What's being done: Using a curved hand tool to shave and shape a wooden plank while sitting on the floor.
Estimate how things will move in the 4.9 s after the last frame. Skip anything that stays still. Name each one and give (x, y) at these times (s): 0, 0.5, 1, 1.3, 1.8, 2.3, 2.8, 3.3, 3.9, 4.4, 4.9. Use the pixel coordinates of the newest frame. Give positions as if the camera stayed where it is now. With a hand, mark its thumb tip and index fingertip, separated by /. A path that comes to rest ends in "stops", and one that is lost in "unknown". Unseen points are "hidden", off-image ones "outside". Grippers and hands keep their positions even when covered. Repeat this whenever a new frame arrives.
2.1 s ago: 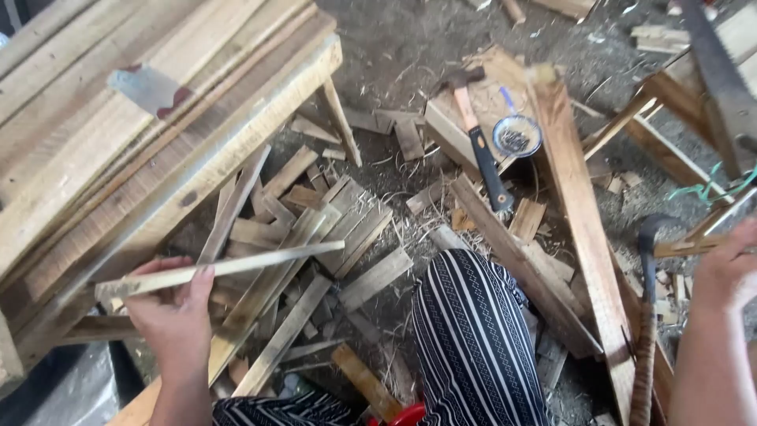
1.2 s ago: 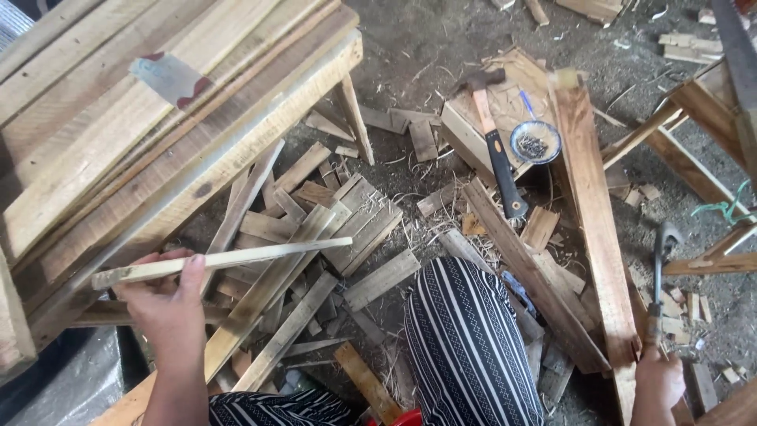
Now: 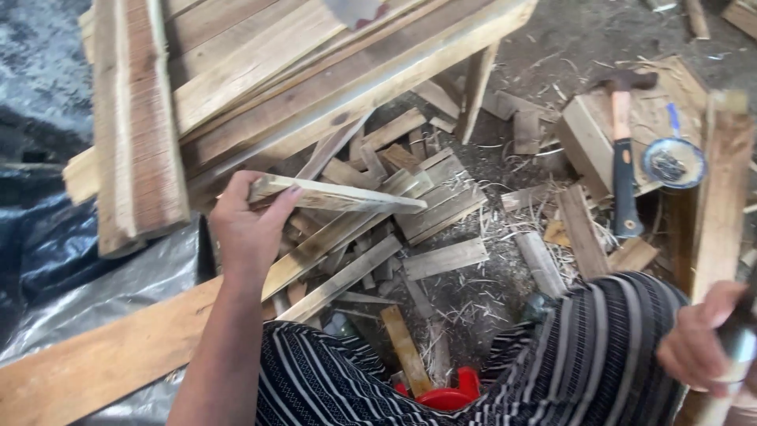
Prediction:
narrow pale wooden plank: (336, 196) (318, 207) (308, 207) (305, 207) (309, 208) (307, 209) (310, 211) (302, 215) (308, 213) (305, 215) (297, 217)
curved billhook with wooden handle: (738, 346) (472, 273) (460, 275) (451, 271) (441, 274) (435, 277) (440, 280) (448, 283) (442, 284) (448, 287) (451, 283)
left hand: (294, 192)/(272, 179) (276, 212)/(258, 204) (262, 218)/(240, 215) (261, 218)/(241, 215) (265, 219)/(243, 218) (266, 218)/(244, 215) (265, 219)/(244, 215) (266, 225)/(242, 218) stops
right hand: (756, 334)/(714, 321) (446, 216)/(444, 227) (436, 229)/(434, 240) (428, 224)/(427, 236) (414, 224)/(414, 236) (407, 225)/(406, 237) (412, 229)/(411, 240) (421, 234)/(420, 244) (409, 231)/(410, 243) (418, 236)/(417, 246) (423, 237)/(423, 246)

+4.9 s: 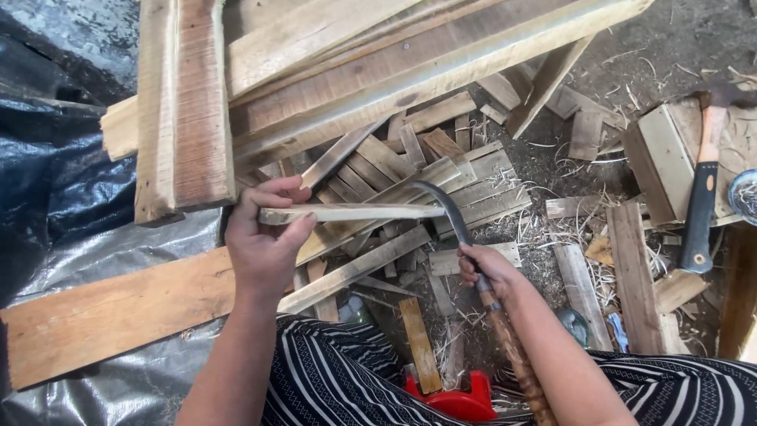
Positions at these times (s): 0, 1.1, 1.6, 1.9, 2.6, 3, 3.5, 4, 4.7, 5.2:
narrow pale wooden plank: (352, 213) (359, 217) (366, 213) (370, 212) (375, 211) (363, 211) (354, 209) (352, 212) (366, 226) (366, 226)
curved billhook with wooden handle: (490, 299) (485, 306) (474, 313) (473, 307) (458, 314) (472, 302) (433, 302) (431, 299) (446, 309) (454, 307)
left hand: (315, 212)/(290, 207) (329, 230)/(302, 220) (327, 223)/(301, 215) (328, 223)/(304, 214) (327, 226)/(303, 214) (318, 216)/(294, 208) (301, 212)/(279, 206) (303, 221)/(283, 209) (339, 239)/(314, 230) (341, 248)/(322, 238)
right hand: (463, 244)/(461, 253) (452, 243)/(449, 253) (434, 246)/(432, 257) (437, 244)/(435, 256) (414, 260)/(422, 269) (439, 262)/(450, 261) (415, 283)/(415, 275) (408, 274)/(420, 279) (399, 271)/(405, 210) (409, 273)/(393, 242)

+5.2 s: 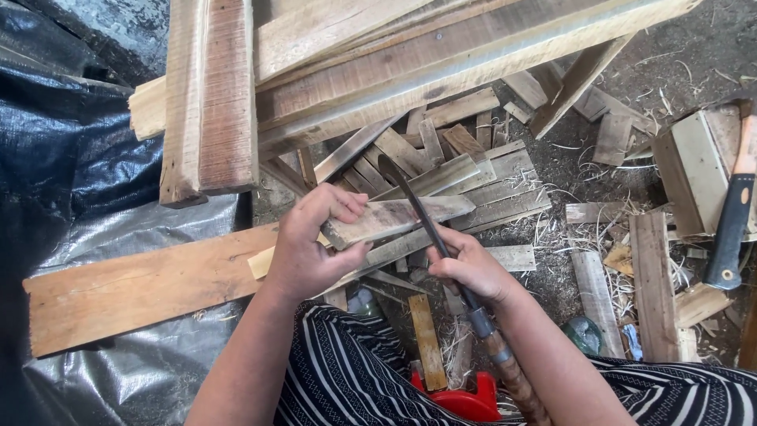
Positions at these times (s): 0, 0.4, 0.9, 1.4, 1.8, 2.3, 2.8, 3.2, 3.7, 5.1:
narrow pale wooden plank: (395, 217) (397, 220) (399, 225) (396, 219) (395, 212) (395, 211) (395, 210) (410, 221) (411, 225) (401, 214)
curved billhook with wooden handle: (473, 308) (478, 314) (480, 317) (529, 304) (478, 321) (488, 314) (486, 315) (483, 317) (488, 319) (481, 316)
left hand: (368, 236)/(351, 224) (370, 248)/(357, 235) (372, 256)/(360, 241) (359, 244)/(349, 230) (364, 223)/(340, 212) (361, 223)/(338, 211) (359, 224)/(337, 212) (387, 240)/(368, 230) (385, 245)/(370, 237) (399, 226)/(367, 200)
right hand: (430, 269)/(415, 237) (433, 272)/(433, 258) (441, 272)/(451, 263) (500, 256)/(503, 224) (440, 273)/(429, 243) (452, 269)/(442, 246) (452, 273)/(441, 247) (438, 264)/(439, 212) (438, 270)/(429, 217) (431, 267)/(430, 219)

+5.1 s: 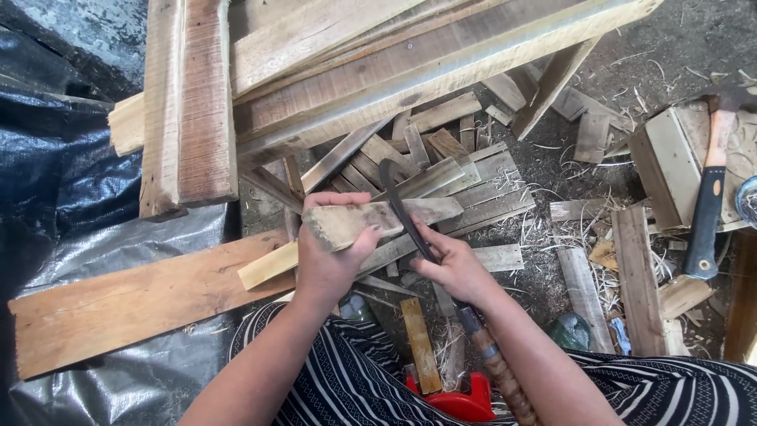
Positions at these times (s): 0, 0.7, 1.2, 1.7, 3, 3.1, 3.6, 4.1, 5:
curved billhook with wooden handle: (466, 315) (467, 321) (469, 329) (470, 326) (481, 317) (490, 307) (476, 312) (474, 313) (471, 323)
left hand: (378, 230)/(345, 206) (389, 220)/(343, 195) (385, 215)/(339, 192) (381, 215)/(341, 192) (368, 217)/(330, 197) (371, 222)/(332, 198) (374, 221)/(333, 208) (374, 223)/(333, 211) (369, 223)/(329, 213)
right hand: (416, 268)/(412, 221) (422, 269)/(434, 213) (428, 281)/(434, 219) (430, 272)/(435, 220) (444, 239)/(432, 250) (457, 230)/(446, 236) (442, 229)/(436, 240) (441, 234)/(437, 244) (430, 235)/(428, 251)

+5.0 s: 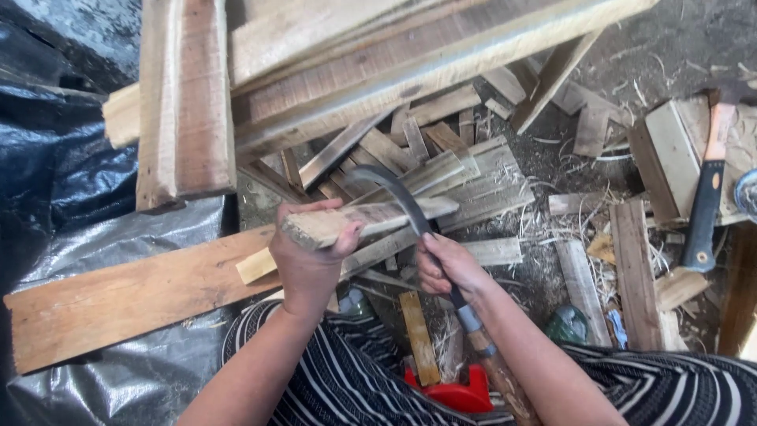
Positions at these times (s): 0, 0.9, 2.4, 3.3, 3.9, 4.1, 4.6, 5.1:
narrow pale wooden plank: (367, 219) (365, 216) (461, 226) (367, 207) stops
curved billhook with wooden handle: (467, 317) (486, 305) (504, 304) (483, 309) (486, 308) (485, 309) (484, 307) (484, 301)
left hand: (364, 217)/(324, 208) (411, 237)/(378, 211) (442, 298)/(408, 278) (362, 207)/(362, 199) (372, 210)/(371, 203) (379, 212)/(375, 207) (383, 213)/(379, 210) (379, 208)/(373, 206)
right hand: (426, 231)/(424, 246) (459, 232)/(453, 233) (481, 227)/(480, 236) (459, 259)/(457, 261) (467, 265)/(466, 270) (466, 262)/(464, 268) (465, 260)/(462, 265) (463, 247)/(459, 252)

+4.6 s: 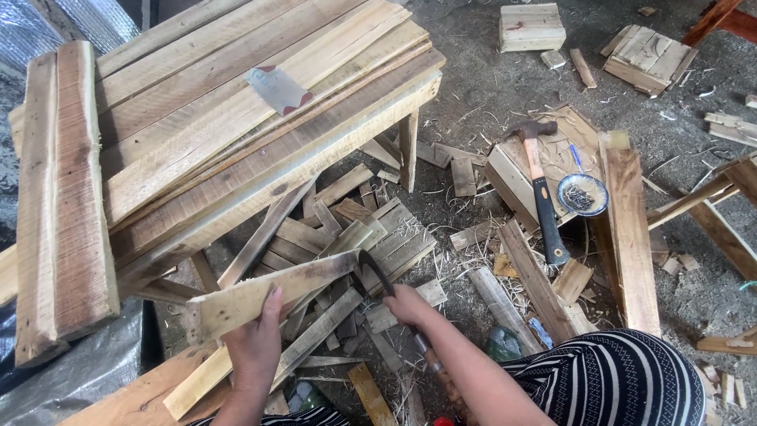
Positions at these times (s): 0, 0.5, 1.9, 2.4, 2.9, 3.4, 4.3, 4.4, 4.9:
curved billhook with wooden handle: (419, 338) (413, 335) (411, 336) (414, 334) (413, 335) (411, 334) (400, 348) (407, 339) (405, 344)
left hand: (276, 294)/(276, 292) (271, 291)/(269, 289) (260, 299)/(238, 292) (261, 297)/(243, 293) (260, 300)/(241, 295) (265, 299)/(245, 290) (262, 298)/(234, 288) (260, 298)/(234, 288) (262, 303)/(259, 298)
right hand: (389, 301)/(389, 306) (379, 291)/(378, 297) (369, 290)/(374, 289) (375, 289)/(378, 289) (375, 288)/(378, 289) (369, 290)/(375, 293) (356, 292)/(359, 295) (371, 295)/(373, 298) (382, 294)/(379, 300)

